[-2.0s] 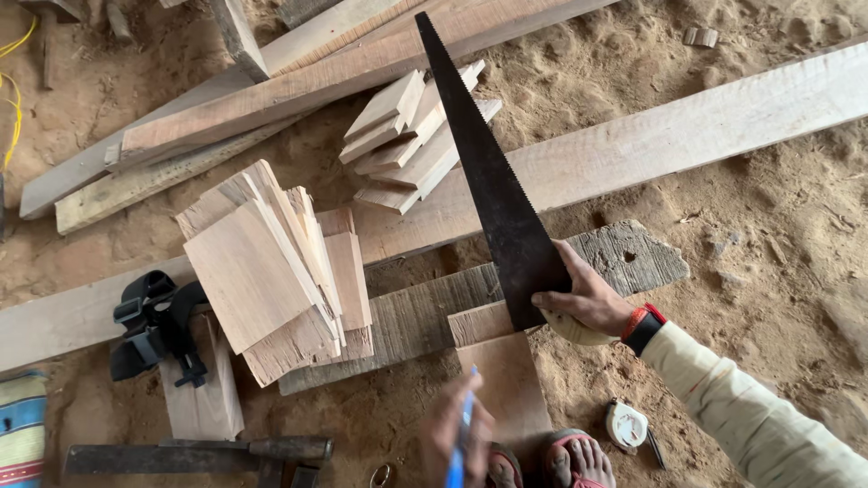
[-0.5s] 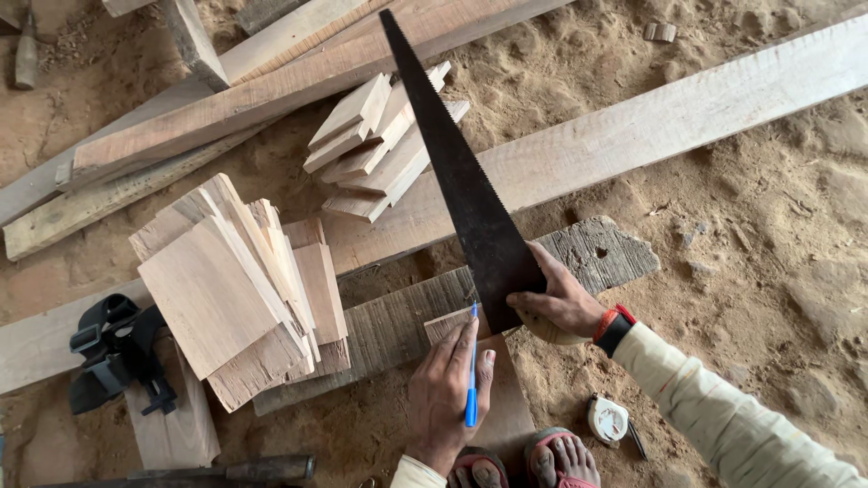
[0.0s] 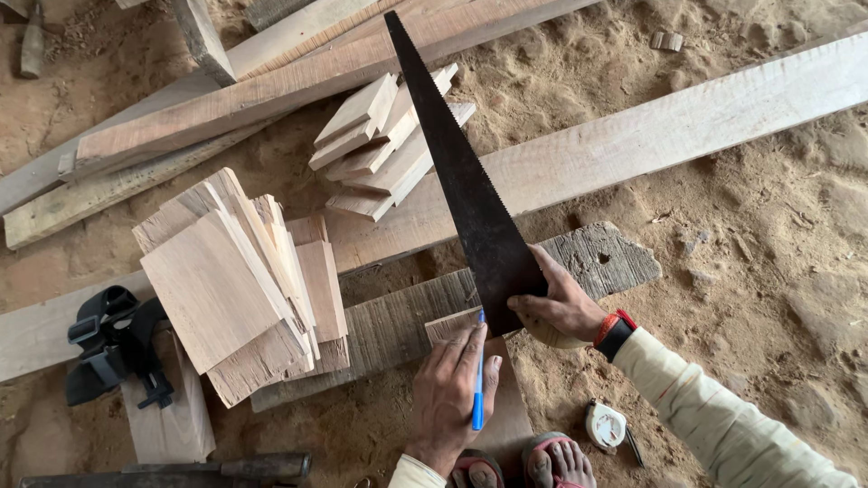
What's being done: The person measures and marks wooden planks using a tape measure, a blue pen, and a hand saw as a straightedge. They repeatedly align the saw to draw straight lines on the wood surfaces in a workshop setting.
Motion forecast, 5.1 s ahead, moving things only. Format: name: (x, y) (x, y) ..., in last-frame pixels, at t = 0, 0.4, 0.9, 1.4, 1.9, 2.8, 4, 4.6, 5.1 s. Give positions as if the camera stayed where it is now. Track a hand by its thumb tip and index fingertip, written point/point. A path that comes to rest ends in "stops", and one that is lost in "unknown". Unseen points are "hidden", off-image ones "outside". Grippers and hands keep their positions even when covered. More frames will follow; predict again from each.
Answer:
hand saw with dark blade: (477, 220) (478, 219) (478, 218) (479, 220) (449, 218) (429, 237) (426, 239) (653, 231) (689, 295)
blue pen: (479, 373) (488, 393) (475, 375) (432, 327) (389, 399) (404, 410) (428, 421) (404, 418) (449, 432)
left hand: (494, 355)/(477, 325) (498, 365)/(489, 344) (493, 346)/(489, 341) (450, 299)/(450, 282) (400, 368)/(397, 346) (417, 378)/(413, 357) (449, 370)/(443, 363) (420, 389)/(417, 373) (481, 421)/(446, 397)
right hand: (514, 303)/(512, 245) (514, 304)/(513, 244) (514, 303)/(515, 244) (514, 300)/(515, 245) (469, 314)/(480, 268) (464, 315)/(474, 271) (462, 316)/(469, 277) (662, 278)/(668, 267) (689, 319)/(700, 322)

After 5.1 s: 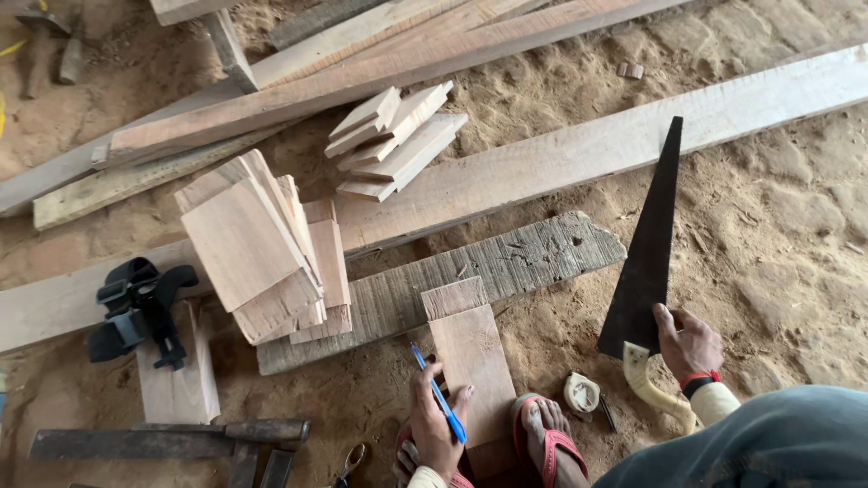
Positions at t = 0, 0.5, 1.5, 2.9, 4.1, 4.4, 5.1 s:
blue pen: (439, 396) (427, 380) (436, 379) (435, 410) (389, 357) (363, 339) (354, 328)
short wooden plank with notched ends: (471, 363) (470, 357) (464, 294) (478, 341) stops
white tape measure: (582, 393) (582, 393) (582, 393) (582, 393) (524, 321) (526, 297) (516, 300)
left hand: (469, 387)/(437, 364) (465, 376)/(432, 354) (461, 358)/(431, 331) (454, 399)/(438, 376) (421, 346)/(421, 345) (395, 313)/(392, 311) (382, 313)/(384, 314)
right hand: (654, 301)/(665, 307) (595, 284)/(607, 256) (486, 329)/(483, 309) (636, 296)/(684, 274) (524, 328)/(517, 321) (529, 297)/(533, 300) (513, 297)/(511, 297)

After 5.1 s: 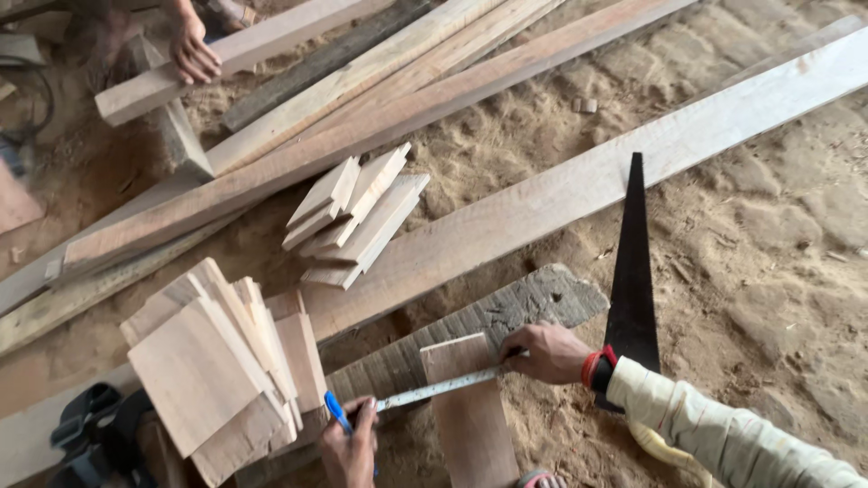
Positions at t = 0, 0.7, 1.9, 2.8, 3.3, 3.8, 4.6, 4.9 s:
blue pen: (342, 420) (348, 428) (432, 405) (426, 390) (425, 390) (429, 391) stops
left hand: (370, 398)/(372, 397) (358, 399)/(374, 389) (461, 380)/(463, 372) (458, 369)/(460, 362) stops

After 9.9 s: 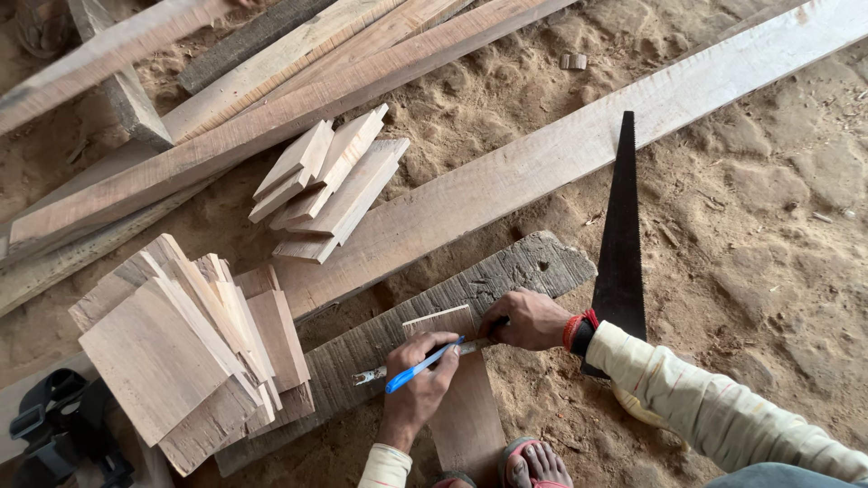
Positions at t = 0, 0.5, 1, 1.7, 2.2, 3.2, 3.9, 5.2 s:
blue pen: (423, 365) (427, 364) (428, 363) (425, 365) (424, 364) (365, 381) (363, 383) (373, 383)
left hand: (451, 345)/(453, 338) (458, 347)/(458, 340) (457, 347)/(458, 339) (457, 347)/(456, 339) (456, 347)/(457, 339) (400, 359)/(401, 350) (401, 360)/(400, 353) (407, 363)/(407, 359)

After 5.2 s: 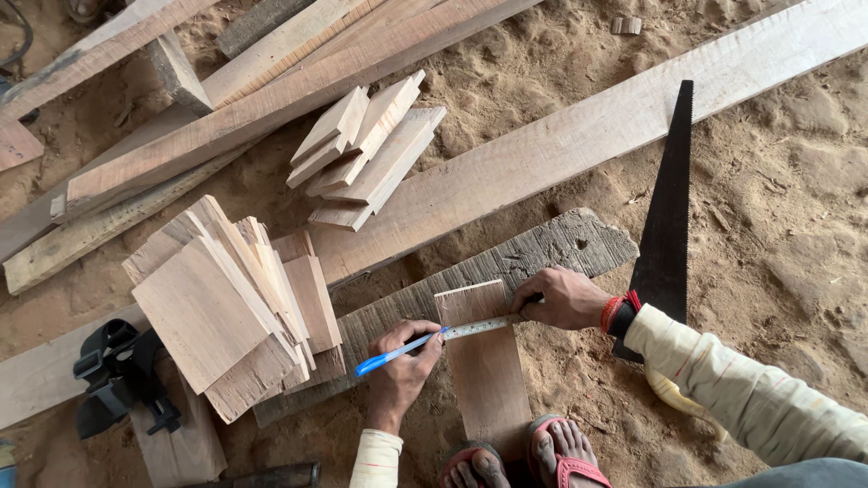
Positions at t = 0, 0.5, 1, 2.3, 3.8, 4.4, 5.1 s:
blue pen: (401, 351) (398, 350) (402, 351) (403, 353) (392, 330) (416, 329) (453, 323)
white tape measure: (519, 316) (520, 316) (520, 315) (521, 316) (516, 294) stops
left hand: (436, 334)/(436, 330) (436, 333)/(436, 328) (439, 334)/(439, 328) (439, 333)/(438, 328) (432, 309)/(429, 302) (452, 306)/(454, 301) (485, 303)/(486, 294)
right hand: (523, 311)/(514, 311) (523, 311)/(515, 310) (521, 311)/(515, 310) (525, 312)/(516, 310) (518, 291)/(509, 291) stops

